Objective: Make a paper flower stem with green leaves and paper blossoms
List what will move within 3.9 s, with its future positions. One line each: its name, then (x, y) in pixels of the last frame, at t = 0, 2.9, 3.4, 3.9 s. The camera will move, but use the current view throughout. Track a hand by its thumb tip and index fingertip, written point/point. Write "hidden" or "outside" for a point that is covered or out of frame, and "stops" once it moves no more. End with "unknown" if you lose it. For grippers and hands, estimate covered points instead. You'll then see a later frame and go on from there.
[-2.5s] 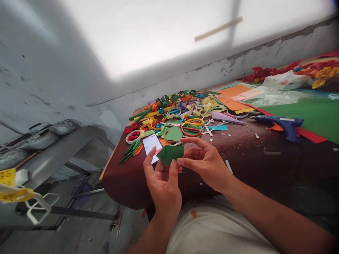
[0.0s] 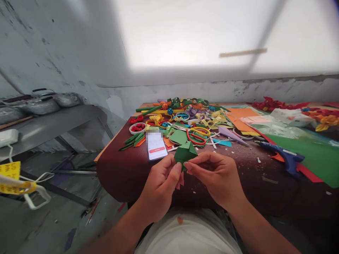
folded green paper leaf: (185, 155) (203, 158) stops
left hand: (182, 164)/(184, 175) (190, 170)/(198, 165) unknown
right hand: (182, 171)/(190, 165) (210, 161)/(207, 157) (210, 162)/(206, 158) (211, 161)/(208, 156)

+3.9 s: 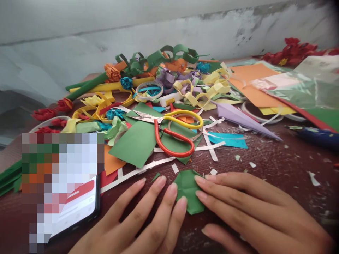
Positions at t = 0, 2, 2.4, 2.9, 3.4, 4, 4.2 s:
folded green paper leaf: (189, 190) (189, 183) (189, 183) (192, 188) (209, 241) (176, 208) (175, 201)
left hand: (163, 231)/(181, 210) (175, 184)/(176, 195) (177, 195)/(181, 195) (185, 213)/(185, 213) (186, 247)/(199, 229) (164, 226)/(171, 222) (159, 215)/(169, 218)
right hand: (212, 221)/(202, 201) (205, 184)/(210, 190) (208, 189)/(199, 191) (212, 211)/(204, 200) (233, 225)/(215, 217) (193, 223)/(186, 220) (191, 211)/(192, 217)

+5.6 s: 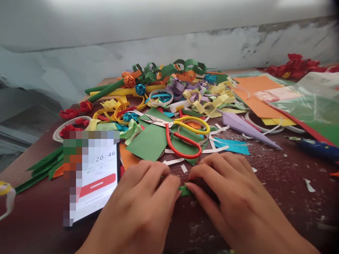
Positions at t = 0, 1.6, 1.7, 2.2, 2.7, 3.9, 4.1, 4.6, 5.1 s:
folded green paper leaf: (184, 190) hidden hidden outside outside outside outside outside outside

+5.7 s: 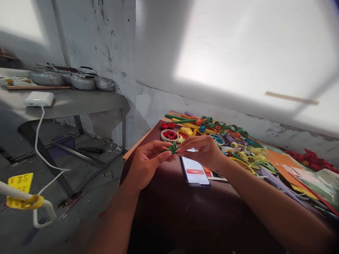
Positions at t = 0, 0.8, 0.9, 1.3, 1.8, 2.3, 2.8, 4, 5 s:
folded green paper leaf: (173, 148) (166, 139) (165, 139) (164, 143) (162, 137) (160, 135) (163, 136) (167, 144) (167, 148)
left hand: (171, 153)/(171, 147) (164, 141)/(162, 138) (163, 141)/(162, 138) (163, 143)/(163, 139) (162, 141)/(155, 138) (161, 139)/(156, 133) (161, 140)/(156, 134) (168, 150)/(167, 140) (163, 148)/(169, 142)
right hand: (179, 157)/(176, 154) (176, 151)/(174, 151) (175, 148)/(175, 149) (167, 138)/(172, 135) (174, 144)/(171, 146) (171, 138)/(171, 139) (167, 139)/(166, 126) (169, 149)/(168, 140) (175, 153)/(168, 146)

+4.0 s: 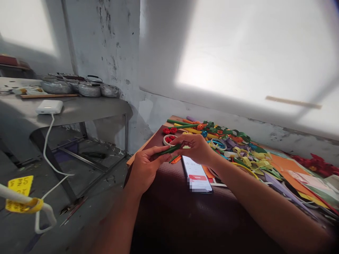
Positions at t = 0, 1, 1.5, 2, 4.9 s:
folded green paper leaf: (169, 150) (170, 153) (169, 152) (171, 151) (146, 131)
left hand: (171, 155)/(170, 146) (166, 154)/(172, 148) (167, 155)/(167, 150) (167, 154)/(166, 148) (153, 135)/(154, 135)
right hand: (172, 155)/(171, 146) (178, 159)/(171, 151) (178, 159)/(175, 153) (176, 154)/(173, 147) (168, 130)/(162, 137)

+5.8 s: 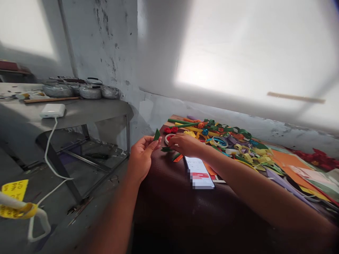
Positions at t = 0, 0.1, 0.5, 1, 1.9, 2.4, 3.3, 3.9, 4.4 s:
folded green paper leaf: (157, 135) (161, 137) (161, 138) (173, 141) (224, 137) (229, 128) (229, 132) (228, 138) (239, 139)
bunch of narrow green paper leaves: (167, 149) (171, 146) (168, 153) (184, 148) (231, 138) (233, 130) (232, 135) (230, 141) (241, 141)
left hand: (160, 140)/(159, 141) (163, 142)/(161, 141) (163, 141)/(161, 143) (175, 144)/(171, 144) (220, 133)/(221, 138) (225, 128)/(216, 134) (227, 131)/(214, 135) (231, 135)/(214, 137) (243, 137)/(223, 144)
right hand: (172, 148)/(171, 150) (175, 145)/(172, 146) (169, 152)/(168, 150) (191, 149)/(184, 146) (236, 140)/(229, 135) (245, 136)/(238, 125) (241, 142)/(232, 127) (237, 144)/(227, 132) (239, 144)/(235, 135)

